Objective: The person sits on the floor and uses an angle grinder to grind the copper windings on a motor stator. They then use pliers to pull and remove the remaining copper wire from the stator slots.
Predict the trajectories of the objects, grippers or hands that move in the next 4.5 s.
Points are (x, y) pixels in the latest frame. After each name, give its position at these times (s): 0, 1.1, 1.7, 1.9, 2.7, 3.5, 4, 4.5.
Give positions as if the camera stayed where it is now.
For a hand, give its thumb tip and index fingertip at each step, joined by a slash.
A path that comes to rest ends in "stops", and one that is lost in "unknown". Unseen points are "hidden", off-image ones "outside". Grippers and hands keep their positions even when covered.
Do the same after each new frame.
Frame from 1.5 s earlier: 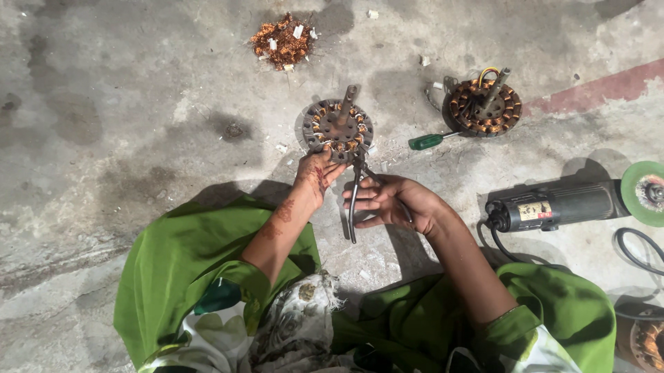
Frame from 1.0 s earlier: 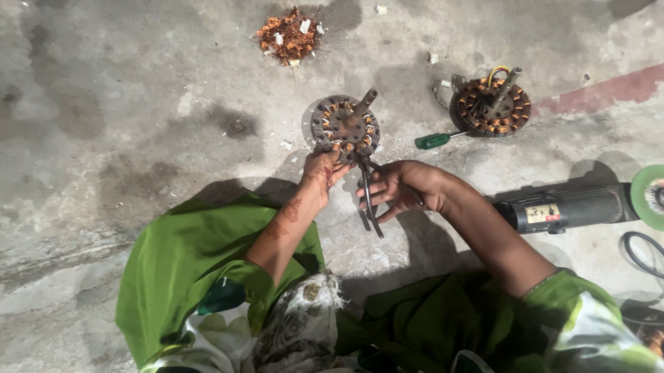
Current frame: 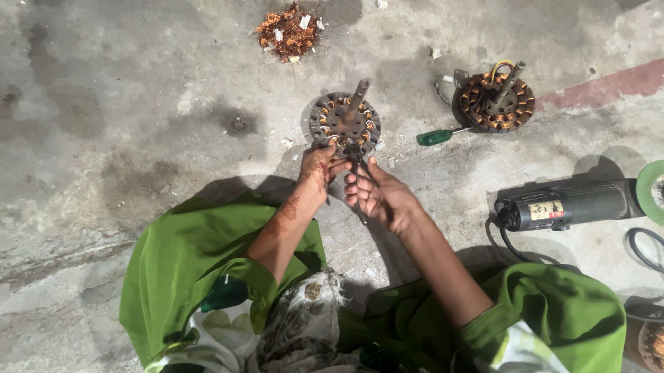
dark metal pliers: (362, 175) (359, 176) (356, 179) (358, 181) (348, 178) (356, 187) (348, 178) (349, 178)
left hand: (332, 141)/(339, 146) (344, 141)/(353, 147) (329, 129)/(333, 135) (326, 131)/(332, 134) (325, 135)/(330, 143) (325, 140)/(324, 145) (322, 137)/(327, 146) (326, 141)/(331, 148)
right hand: (373, 158)/(349, 171) (362, 204)/(348, 169) (379, 208)/(351, 173) (378, 208)/(350, 174) (370, 187)/(336, 173) (357, 175)/(354, 179) (359, 198)/(336, 167) (366, 167)/(355, 175)

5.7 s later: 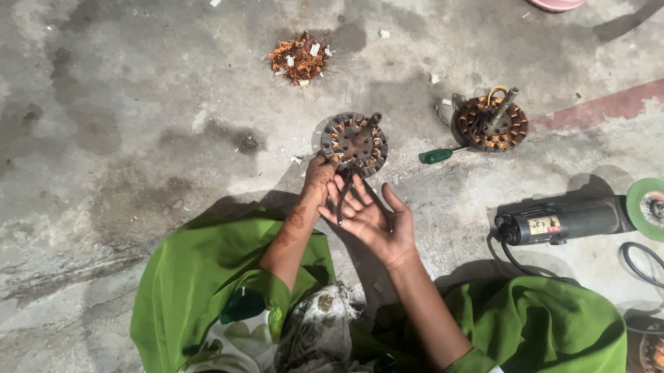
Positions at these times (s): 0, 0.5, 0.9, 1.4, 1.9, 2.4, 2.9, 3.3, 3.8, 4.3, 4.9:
partly stripped grey motor stator with shaft: (354, 145) (350, 145) (354, 151) (355, 152) (353, 153) (350, 156) (352, 160) stops
dark metal pliers: (356, 188) (357, 193) (354, 197) (361, 210) (388, 205) (381, 207) (380, 210) (374, 209) (370, 209) (371, 222) (373, 217)
left hand: (338, 153)/(342, 156) (331, 158)/(335, 162) (334, 162)/(337, 165) (335, 157)/(337, 158) (326, 148)/(335, 154) (323, 151)/(326, 151) (329, 158)/(324, 147) (328, 160)/(322, 148) (332, 167)/(329, 153) (331, 164)/(327, 151) (328, 161)/(327, 157)
right hand: (384, 185)/(356, 176) (372, 181)/(368, 198) (369, 191)/(348, 198) (362, 228)/(350, 204) (399, 228)/(379, 206) (397, 220)/(371, 207) (383, 202)/(377, 211) (380, 205)/(376, 216) (369, 243)/(372, 226) (387, 232)/(368, 225) (386, 221)/(361, 211)

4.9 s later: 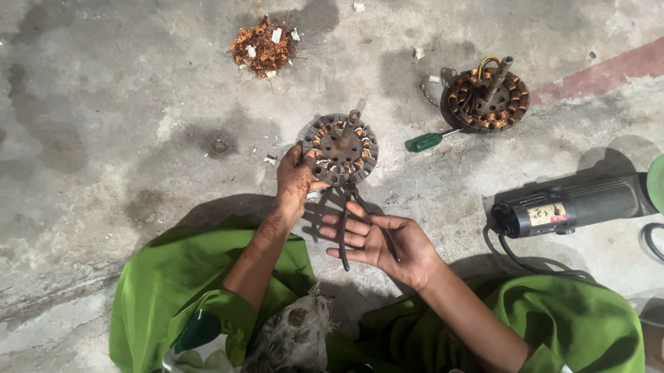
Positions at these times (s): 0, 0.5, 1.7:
right hand: (370, 216)/(342, 207) (373, 207)/(343, 200) (367, 196)/(357, 208)

